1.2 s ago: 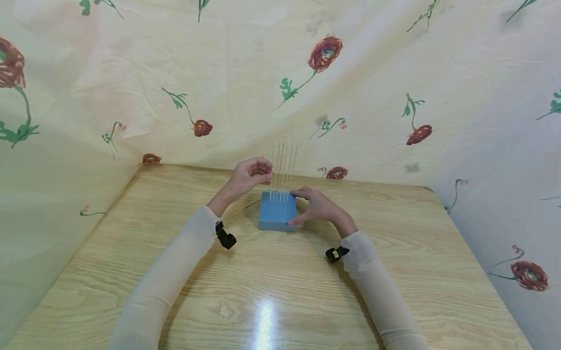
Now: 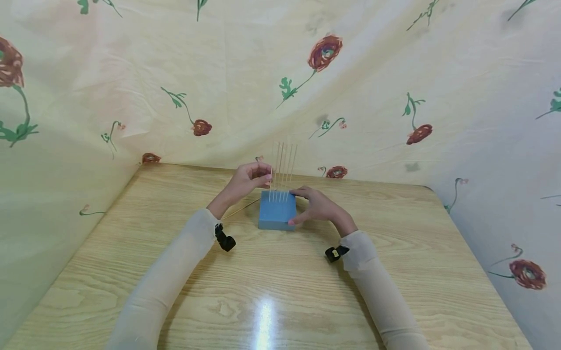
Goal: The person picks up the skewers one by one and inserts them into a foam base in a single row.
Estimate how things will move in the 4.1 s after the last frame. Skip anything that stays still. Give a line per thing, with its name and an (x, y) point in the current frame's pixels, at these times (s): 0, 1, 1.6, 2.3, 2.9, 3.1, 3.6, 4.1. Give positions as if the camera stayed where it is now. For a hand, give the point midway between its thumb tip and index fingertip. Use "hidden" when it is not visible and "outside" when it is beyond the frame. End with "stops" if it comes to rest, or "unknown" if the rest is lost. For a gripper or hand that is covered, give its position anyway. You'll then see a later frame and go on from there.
left hand: (281, 175) (281, 177) (282, 178) (282, 179) (281, 179) (280, 180) (268, 187) (250, 201)

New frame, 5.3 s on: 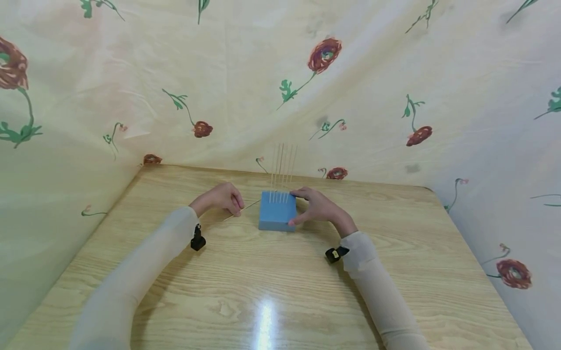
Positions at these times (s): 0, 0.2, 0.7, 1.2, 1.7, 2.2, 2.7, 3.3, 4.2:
thin wooden skewer: (238, 211) (239, 211) (237, 210) (235, 210) (233, 210) (230, 205) (230, 192) (240, 179) (263, 174)
left hand: (250, 211) (249, 211) (241, 212) (235, 214) (232, 214) (229, 211) (231, 201) (247, 189) (272, 184)

